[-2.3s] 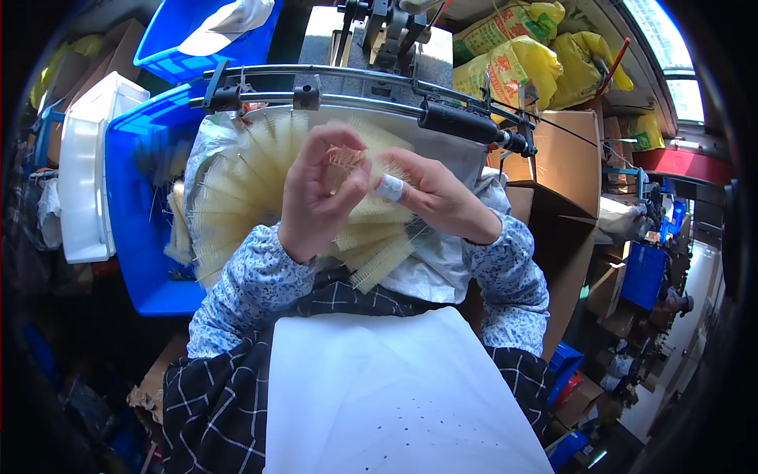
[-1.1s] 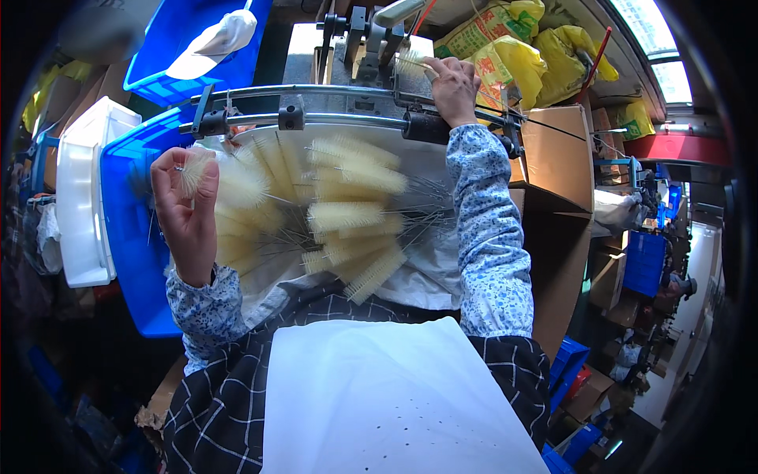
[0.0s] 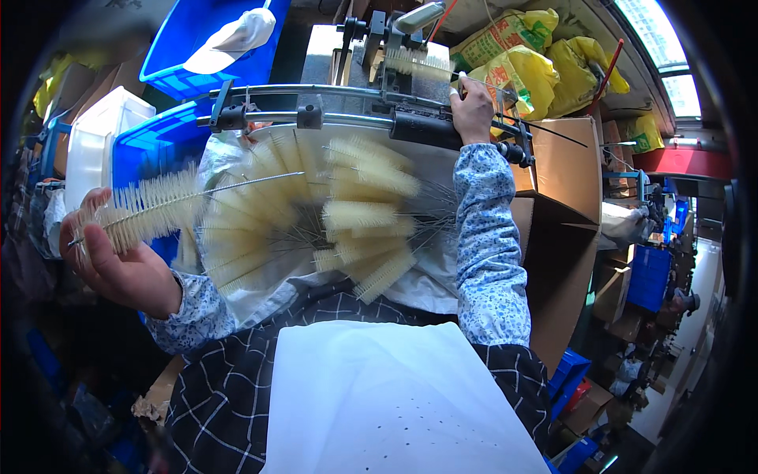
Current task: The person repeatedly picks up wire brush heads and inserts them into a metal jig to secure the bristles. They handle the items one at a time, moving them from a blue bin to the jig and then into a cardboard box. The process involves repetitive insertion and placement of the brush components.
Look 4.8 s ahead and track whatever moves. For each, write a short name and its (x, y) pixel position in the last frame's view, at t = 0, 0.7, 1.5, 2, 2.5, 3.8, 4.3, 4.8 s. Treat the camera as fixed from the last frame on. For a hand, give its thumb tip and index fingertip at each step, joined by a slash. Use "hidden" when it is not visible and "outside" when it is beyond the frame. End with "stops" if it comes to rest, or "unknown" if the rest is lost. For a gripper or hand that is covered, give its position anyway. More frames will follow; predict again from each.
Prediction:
cream bristle wire brush: (422, 66) (370, 53) (454, 72) hidden hidden hidden hidden hidden
cream bristle wire brush: (160, 206) (173, 201) (236, 188) (355, 165) (431, 78) (426, 66) (384, 55) (397, 58)
cream bristle wire brush: hidden hidden hidden hidden (262, 166) (179, 183) (188, 189) (178, 194)
black sliding jig carriage: (429, 129) (371, 119) (449, 135) (449, 135) (449, 135) (434, 130) (387, 122) (401, 123)
left hand: (100, 222)/(74, 212) (95, 216)/(73, 196) (174, 185)/(162, 155) (333, 176)/(310, 141) (268, 172)/(253, 148) (124, 204)/(102, 174) (130, 208)/(107, 168) (115, 214)/(95, 179)
right hand: (452, 91)/(459, 76) (406, 75)/(414, 64) (502, 98)/(499, 92) (386, 166)/(379, 139) (444, 90)/(439, 74) (457, 93)/(465, 78) (419, 82)/(426, 68) (433, 83)/(440, 72)

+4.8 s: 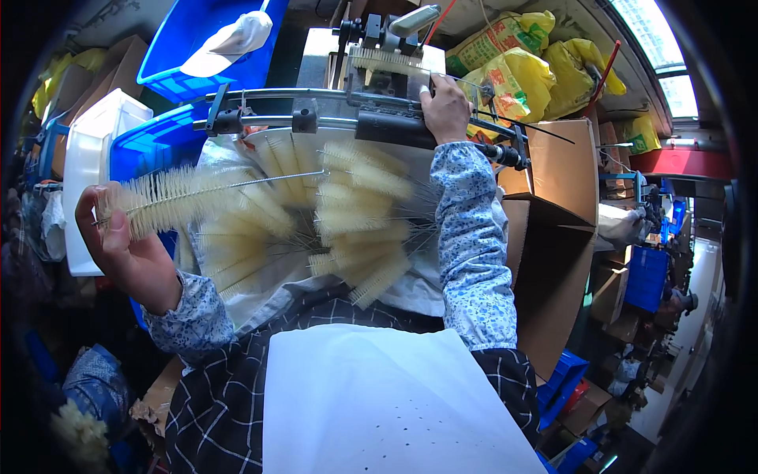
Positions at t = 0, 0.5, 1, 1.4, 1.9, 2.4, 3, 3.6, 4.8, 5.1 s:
cream bristle wire brush: (390, 63) (438, 75) hidden hidden hidden hidden hidden hidden hidden hidden
cream bristle wire brush: (172, 200) (204, 187) (358, 191) (425, 83) (424, 83) (427, 73) (422, 72) (375, 61) (443, 88) (407, 158)
cream bristle wire brush: hidden hidden hidden (262, 214) (270, 219) (223, 202) (152, 197) (160, 197) (256, 195) (343, 195)
black sliding jig carriage: (394, 128) (451, 138) (441, 140) (441, 140) (441, 140) (441, 140) (429, 137) (377, 128) (446, 141) (446, 141)
left hand: (113, 220)/(94, 185) (141, 194)/(133, 155) (331, 194)/(322, 164) (263, 209)/(249, 186) (260, 219)/(252, 209) (188, 207)/(176, 195) (101, 236)/(86, 223) (106, 236)/(90, 222) (188, 199)/(178, 175) (297, 186)/(286, 159)
right hand: (426, 88)/(433, 76) (485, 94)/(485, 87) (384, 220)/(382, 178) (442, 101)/(442, 88) (439, 99)/(435, 84) (449, 86)/(439, 69) (453, 99)/(461, 83) (407, 87)/(416, 73) (505, 119)/(499, 111) (479, 179)/(473, 149)

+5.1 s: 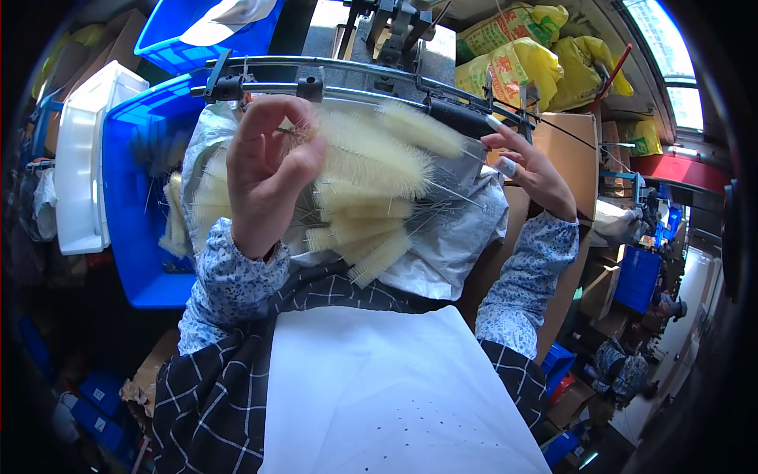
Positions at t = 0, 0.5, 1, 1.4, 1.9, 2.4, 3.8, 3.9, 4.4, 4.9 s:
cream bristle wire brush: (367, 158) (448, 66) (443, 59) (440, 51) (454, 55) (428, 46) (460, 56) (477, 67) hidden hidden
cream bristle wire brush: hidden hidden (241, 196) (254, 191) (172, 173) (150, 178) (209, 157) (234, 160) (363, 154) (439, 57)
black sliding jig carriage: (462, 118) (462, 118) (462, 118) (462, 118) (458, 119) (433, 109) (463, 118) stops
left hand: (316, 144)/(307, 112) (237, 160)/(218, 137) (226, 185)/(206, 175) (231, 186)/(223, 173) (121, 189)/(109, 170) (98, 216)/(91, 202) (128, 161)/(131, 131) (150, 154)/(153, 124) (340, 158)/(321, 131) (247, 170)/(230, 152)
right hand: (499, 158)/(491, 128) (468, 84)/(463, 68) (458, 75)/(456, 61) (463, 67)/(454, 48) (480, 85)/(492, 69) (461, 76)/(470, 61) (514, 82)/(514, 75) (527, 95)/(525, 89) (389, 153)/(386, 121) (456, 71)/(453, 58)

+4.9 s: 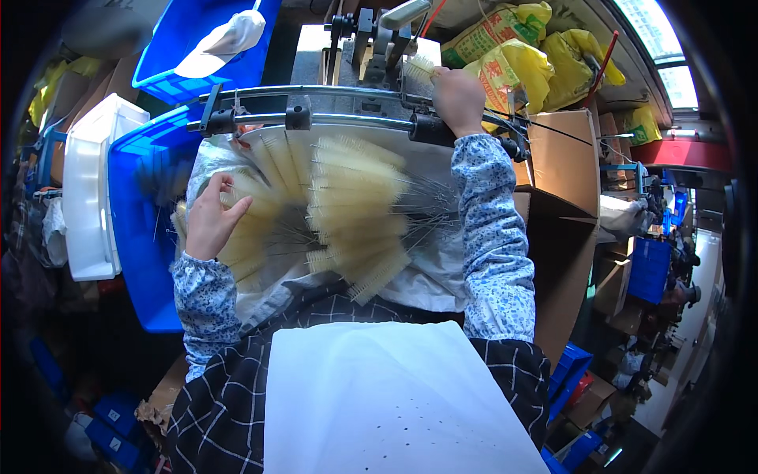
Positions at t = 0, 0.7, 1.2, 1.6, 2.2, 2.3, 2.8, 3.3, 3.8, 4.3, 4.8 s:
cream bristle wire brush: (422, 71) (424, 72) (424, 62) (434, 67) (404, 58) (392, 56) (356, 51) (433, 65) (442, 142) hidden hidden
cream bristle wire brush: (255, 196) (270, 198) (267, 206) (204, 207) (154, 215) (154, 214) (154, 213) (140, 206) (312, 212) (433, 81) (421, 73)
black sliding jig carriage: (447, 130) (447, 130) (447, 130) (444, 130) (413, 124) (403, 122) (360, 117) (446, 129) stops
left hand: (245, 199)/(228, 183) (258, 196)/(248, 187) (253, 200)/(250, 193) (166, 206)/(160, 196) (100, 234)/(95, 221) (98, 234)/(93, 221) (92, 239)/(85, 224) (79, 242)/(75, 222) (240, 195)/(242, 167) (237, 215)/(217, 186) (226, 248)/(208, 232)
right hand: (440, 84)/(436, 70) (437, 84)/(431, 72) (445, 75)/(433, 61) (464, 92)/(475, 76) (439, 85)/(446, 70) (431, 82)/(438, 68) (394, 76)/(402, 62) (479, 84)/(481, 74) (511, 160)/(499, 145) (443, 96)/(440, 81) (439, 85)/(432, 70)

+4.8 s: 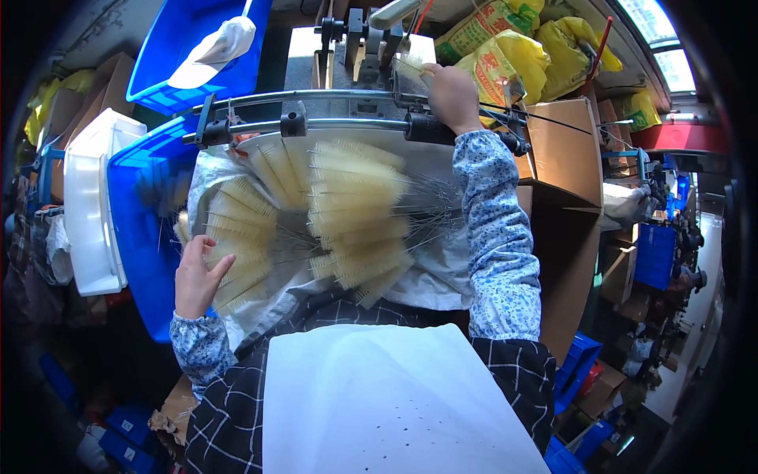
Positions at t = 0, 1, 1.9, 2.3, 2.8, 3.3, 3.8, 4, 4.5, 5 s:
cream bristle wire brush: (416, 71) (417, 57) (375, 56) (344, 53) (431, 65) (433, 148) hidden hidden hidden hidden
cream bristle wire brush: (239, 255) (169, 247) (158, 237) (158, 238) (159, 233) (310, 264) (414, 79) (413, 67) (413, 69) (419, 63)
cream bristle wire brush: hidden hidden hidden hidden hidden hidden hidden (241, 266) (242, 264) (212, 258)
black sliding jig carriage: (441, 129) (441, 129) (386, 123) (352, 121) (445, 129) stops
left hand: (229, 259)/(211, 244) (132, 267)/(117, 249) (113, 269)/(99, 254) (112, 273)/(96, 253) (114, 273)/(96, 248) (249, 268)/(237, 234) (246, 249)/(215, 208) (230, 278)/(204, 244) (235, 285)/(217, 265) (190, 272)/(180, 257)
right hand: (434, 82)/(426, 67) (450, 78)/(452, 55) (414, 78)/(421, 65) (385, 76)/(393, 61) (470, 81)/(473, 71) (506, 162)/(494, 146) (424, 101)/(420, 82) (434, 82)/(431, 68) (432, 83)/(423, 68) (447, 77)/(440, 56)

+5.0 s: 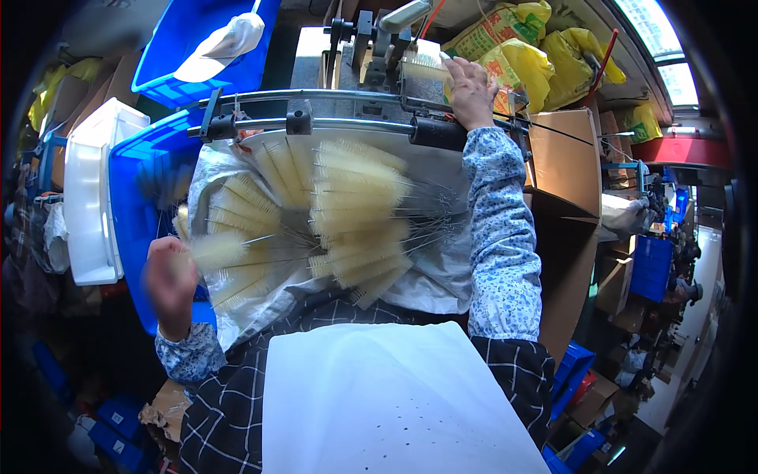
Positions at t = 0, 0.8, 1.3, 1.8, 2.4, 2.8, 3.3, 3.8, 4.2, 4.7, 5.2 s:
cream bristle wire brush: (426, 68) (408, 62) (359, 50) (422, 64) (464, 97) hidden hidden hidden hidden hidden hidden
cream bristle wire brush: (213, 252) (149, 292) (164, 298) (167, 282) (260, 247) (345, 222) (426, 74) (425, 62) (437, 69) (422, 64) (385, 56)
cream bristle wire brush: hidden hidden hidden hidden hidden hidden (255, 226) (262, 231) (224, 223) (171, 227) (158, 221)
black sliding jig carriage: (447, 134) (418, 127) (364, 118) (433, 129) (449, 134) (449, 134) (449, 134) (449, 134) (449, 134) (432, 130) (397, 123)
left hand: (191, 266)/(182, 250) (97, 330)/(96, 302) (101, 333)/(101, 297) (108, 312)/(109, 279) (187, 236)/(191, 209) (318, 238)/(303, 199) (244, 224)/(230, 206) (250, 234)/(244, 223) (198, 236)/(189, 228) (138, 253)/(127, 244) (121, 259)/(111, 247)
right hand: (453, 82)/(448, 62) (444, 87)/(450, 73) (398, 75)/(407, 61) (454, 89)/(459, 75) (516, 131)/(508, 121) (375, 218)/(368, 193) (447, 88)/(446, 77) (448, 80)/(435, 64) (464, 90)/(478, 67) (455, 90)/(463, 74) (424, 82)/(432, 68)

